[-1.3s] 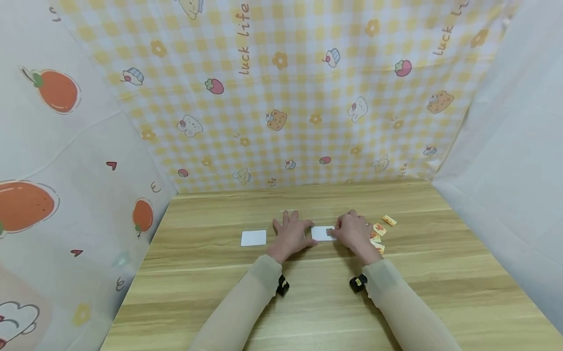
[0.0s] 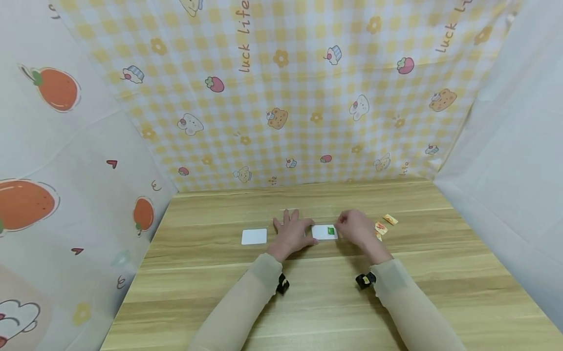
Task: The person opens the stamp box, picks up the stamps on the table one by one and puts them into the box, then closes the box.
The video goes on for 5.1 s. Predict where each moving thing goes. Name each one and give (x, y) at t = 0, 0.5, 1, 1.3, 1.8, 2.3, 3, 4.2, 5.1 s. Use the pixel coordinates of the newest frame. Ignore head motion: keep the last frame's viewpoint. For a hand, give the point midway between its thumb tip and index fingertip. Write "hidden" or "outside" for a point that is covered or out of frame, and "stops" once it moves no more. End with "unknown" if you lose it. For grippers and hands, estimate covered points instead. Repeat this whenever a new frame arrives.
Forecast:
green stamp: hidden hidden (364, 228) (364, 228) (365, 227) (363, 226) (358, 220) (324, 226) (322, 231)
right hand: (335, 226) (346, 218) (360, 219) (361, 223) (364, 230) (363, 227) (358, 219) (325, 225) (324, 230)

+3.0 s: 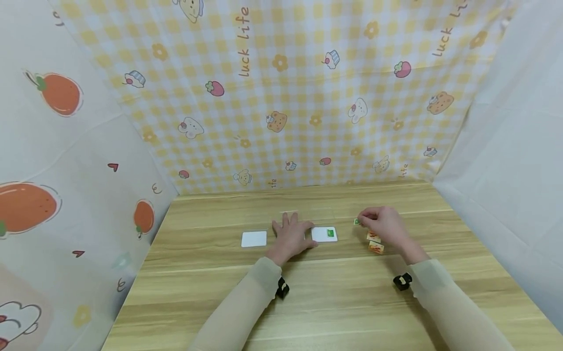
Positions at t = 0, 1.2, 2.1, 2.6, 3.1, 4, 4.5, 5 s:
green stamp: (357, 221) (323, 228) (321, 232) stops
left hand: (313, 235) (313, 235) (313, 235) (313, 236) (313, 236) (311, 235) (293, 235) (284, 237)
right hand: (357, 220) (325, 227) (323, 232) (323, 232) (321, 230) (342, 224) (383, 214) (391, 221)

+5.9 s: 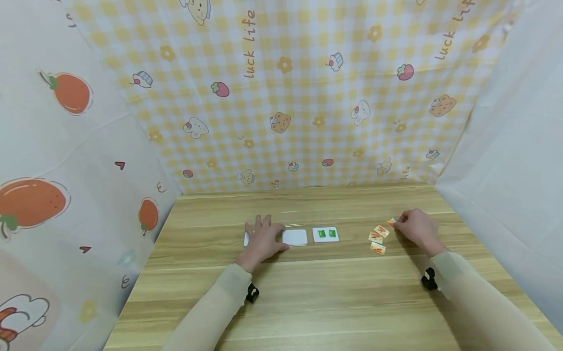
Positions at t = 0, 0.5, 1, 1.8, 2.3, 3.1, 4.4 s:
orange and yellow stamp: (392, 221) (392, 221) (379, 213) (334, 218) (308, 228) (300, 233) (298, 234)
right hand: (396, 226) (396, 222) (383, 214) (337, 221) (310, 229) (304, 237) (298, 249)

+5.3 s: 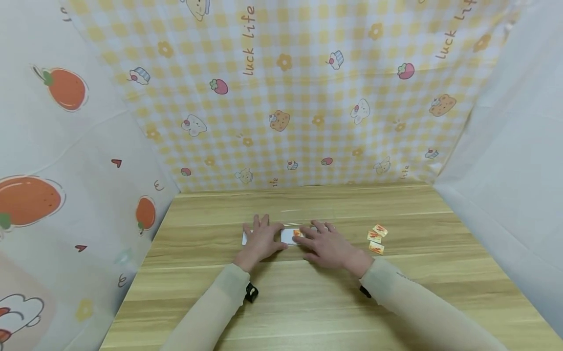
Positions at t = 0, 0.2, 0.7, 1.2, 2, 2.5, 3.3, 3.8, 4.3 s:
right hand: (296, 250) (296, 249) (295, 249) (298, 243) (356, 214) (379, 223) (384, 234) (387, 233) (388, 226)

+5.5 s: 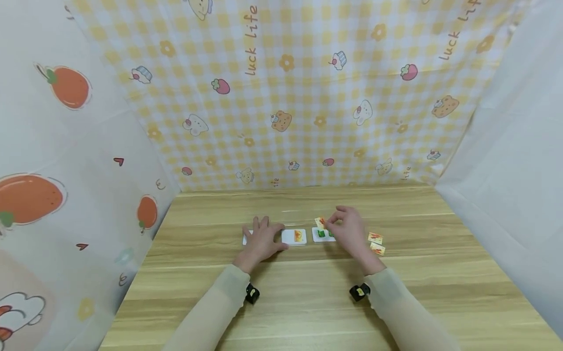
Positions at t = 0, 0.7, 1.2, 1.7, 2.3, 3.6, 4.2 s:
orange and yellow stamp: (321, 223) (292, 229) (289, 231) (286, 234) (286, 231) (287, 229) (290, 234)
right hand: (325, 226) (295, 233) (287, 236) (289, 236) (284, 246) (284, 245) (315, 234)

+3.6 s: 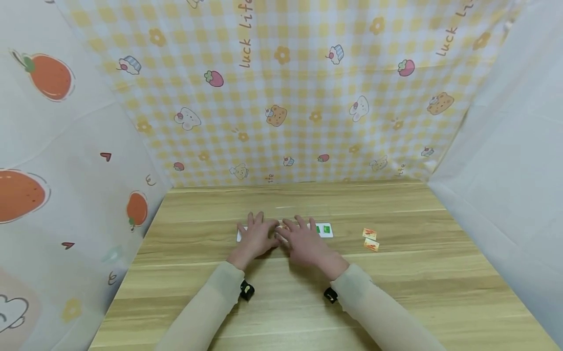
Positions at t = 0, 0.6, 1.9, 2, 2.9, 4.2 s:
orange and yellow stamp: (371, 245) (371, 245) (370, 244) (370, 244) (370, 242) (331, 235)
left hand: (277, 234) (278, 235) (240, 234) stops
right hand: (279, 242) (310, 231) (372, 241) (372, 242) (371, 246) (334, 239)

